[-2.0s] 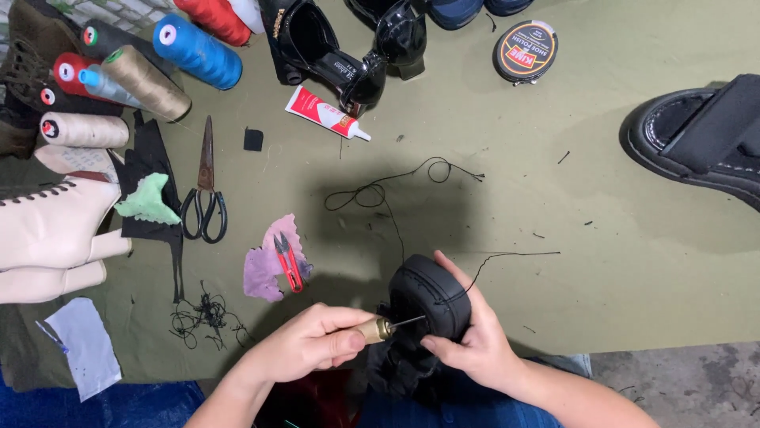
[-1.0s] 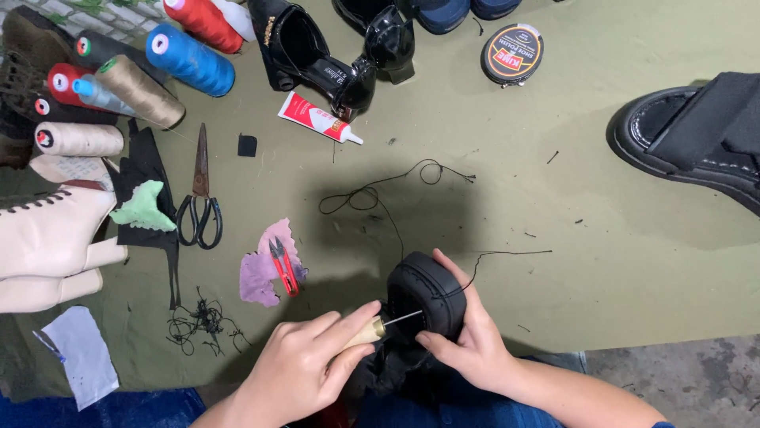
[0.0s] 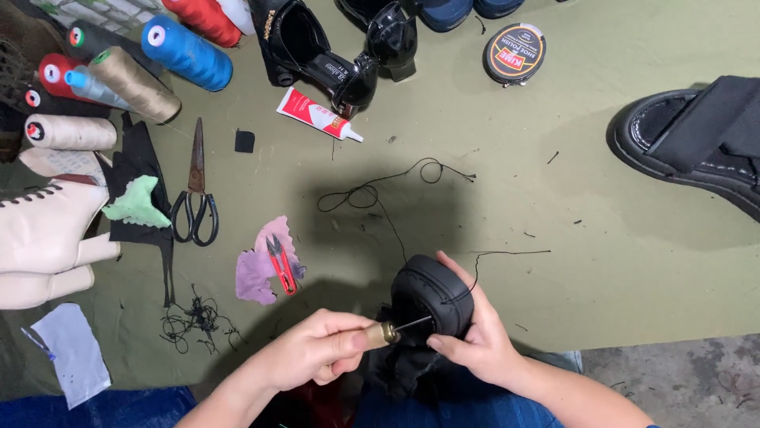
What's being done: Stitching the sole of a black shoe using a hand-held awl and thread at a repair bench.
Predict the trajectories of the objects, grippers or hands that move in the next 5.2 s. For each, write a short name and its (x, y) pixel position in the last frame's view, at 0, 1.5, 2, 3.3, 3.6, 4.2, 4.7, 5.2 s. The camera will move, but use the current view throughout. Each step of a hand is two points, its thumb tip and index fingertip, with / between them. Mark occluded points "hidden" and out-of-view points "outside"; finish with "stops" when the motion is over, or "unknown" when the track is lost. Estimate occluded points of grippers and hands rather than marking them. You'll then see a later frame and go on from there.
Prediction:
black shoe with FASHION insole: (424, 319) (424, 319) (413, 297) (391, 305) stops
wooden-handled awl: (381, 334) (387, 327) (385, 279) (373, 291) (374, 292) stops
long black stitching thread: (376, 196) (376, 196) (380, 191) (365, 194) stops
left hand: (370, 338)/(392, 338) (381, 342)/(394, 304) (382, 295)/(385, 262) (369, 310)/(368, 273) stops
right hand: (427, 336)/(442, 255) (426, 335)/(446, 255) (509, 260)/(498, 267) (462, 218)/(459, 209) (464, 218)/(461, 209) (536, 175)/(529, 201) (461, 240)/(458, 237) (452, 249)/(460, 230)

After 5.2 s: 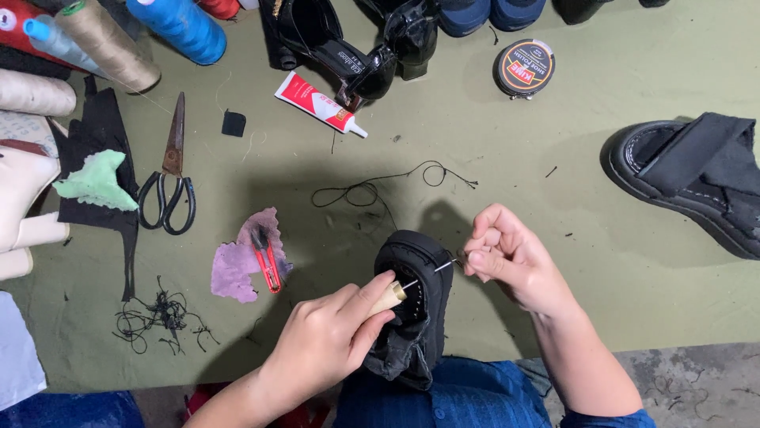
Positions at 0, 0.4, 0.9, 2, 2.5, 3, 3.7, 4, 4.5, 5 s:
black shoe with FASHION insole: (408, 309) (407, 309) (405, 311) (406, 312) (406, 313) (403, 309) (391, 267) (387, 263) (409, 259) (420, 295)
wooden-handled awl: (392, 294) (392, 295) (387, 297) (387, 300) (387, 301) (378, 296) (350, 263) (355, 262) (370, 243) (380, 268)
long black stitching thread: (376, 193) (376, 192) (377, 192) (379, 193) (379, 193) (378, 196) (326, 205) (317, 209) (333, 199) (369, 192)
left hand: (385, 314)/(387, 276) (385, 315)/(387, 277) (381, 315)/(385, 280) (382, 318)/(385, 281) (382, 319)/(384, 282) (374, 317)/(373, 277) (350, 289)/(341, 248) (360, 283)/(347, 243) (371, 268)/(360, 231) (372, 286)/(374, 256)
right hand: (469, 257)/(477, 238) (459, 265)/(465, 242) (460, 259)/(468, 237) (460, 263)/(469, 241) (460, 264)/(470, 242) (452, 258)/(462, 250) (383, 265)/(409, 215) (377, 245)/(408, 212) (399, 229)/(417, 199) (406, 250)/(420, 241)

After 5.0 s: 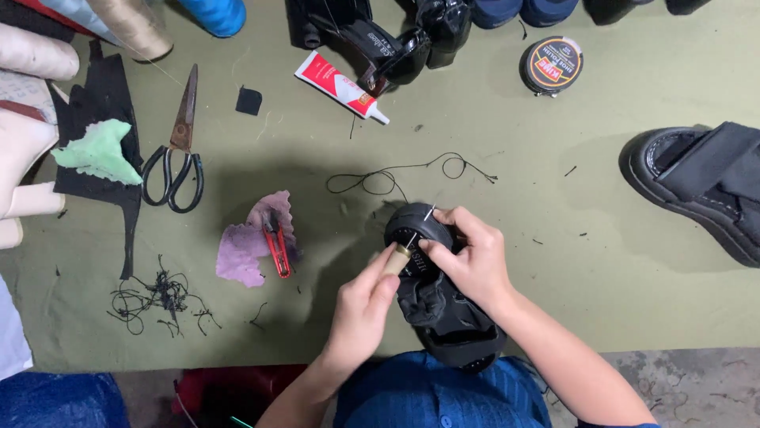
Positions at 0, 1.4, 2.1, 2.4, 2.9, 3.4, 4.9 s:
black shoe with FASHION insole: (439, 288) (453, 301) (452, 299) (454, 299) (452, 298) (448, 294) (444, 294)
wooden-handled awl: (399, 258) (401, 284) (403, 283) (404, 283) (402, 282) stops
left hand: (391, 276)/(392, 246) (401, 306)/(389, 274) (403, 303)/(394, 272) (404, 303)/(394, 271) (402, 301)/(392, 270) (399, 294)/(390, 265) (400, 293)/(391, 263)
right hand: (427, 241)/(442, 233) (459, 230)/(455, 240) (464, 207)/(462, 217) (474, 166)/(476, 158) (520, 132)/(524, 112) (548, 188)/(552, 197) (448, 223)/(452, 216)

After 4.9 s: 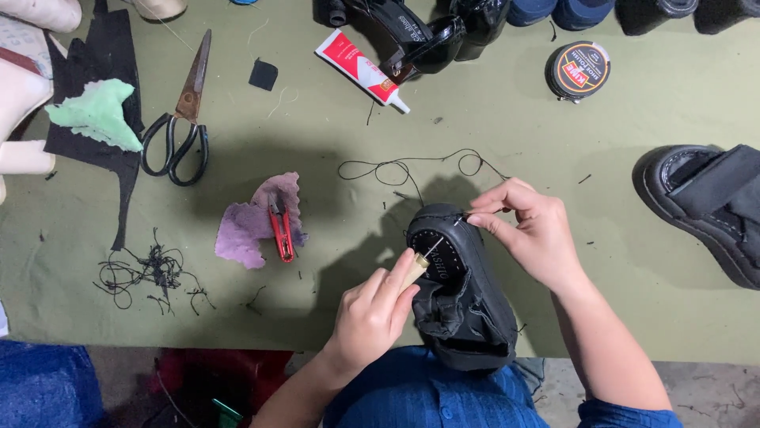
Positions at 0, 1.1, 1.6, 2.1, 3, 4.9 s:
black shoe with FASHION insole: (461, 289) (466, 288) (470, 278) (474, 286) (490, 284) (498, 279)
wooden-handled awl: (416, 267) (422, 267) (431, 253) (437, 270) (423, 291) hidden
long black stitching thread: (407, 171) (412, 169) (414, 166) (415, 168) (422, 167) (366, 279)
left hand: (414, 284)/(409, 253) (420, 286)/(415, 254) (429, 271)/(426, 240) (428, 286)/(432, 257) (417, 311)/(418, 277) unknown
right hand: (470, 217)/(475, 211) (500, 227)/(476, 223) (465, 243)/(472, 219) (476, 250)/(490, 249) (502, 248)/(513, 231) (518, 246)/(581, 208)

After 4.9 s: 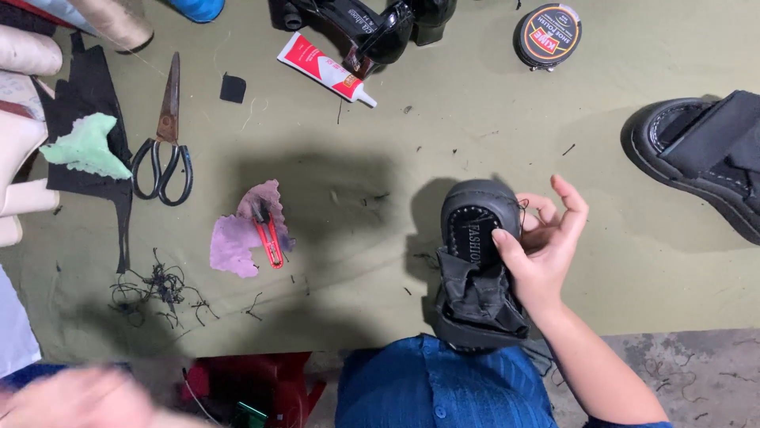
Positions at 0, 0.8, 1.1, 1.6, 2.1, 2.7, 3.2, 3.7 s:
black shoe with FASHION insole: (480, 266) (458, 254) (470, 236) (498, 199) (493, 206) stops
wooden-handled awl: hidden (423, 176) (434, 175) (472, 221) (540, 250) (533, 242) (530, 244) (527, 242)
long black stitching thread: (344, 281) (352, 211) (364, 200) (398, 213) (543, 230) (552, 228) (562, 234) (572, 233)
red thread snips: (268, 234) (268, 234) (268, 234) (299, 211) (317, 197) stops
right hand: (493, 232)/(556, 185) (510, 201)/(508, 215) (541, 187)/(522, 201) (545, 175)/(531, 190) (593, 191)/(584, 207) (635, 209)/(628, 228) (692, 229)/(689, 250) (695, 227)/(696, 246)

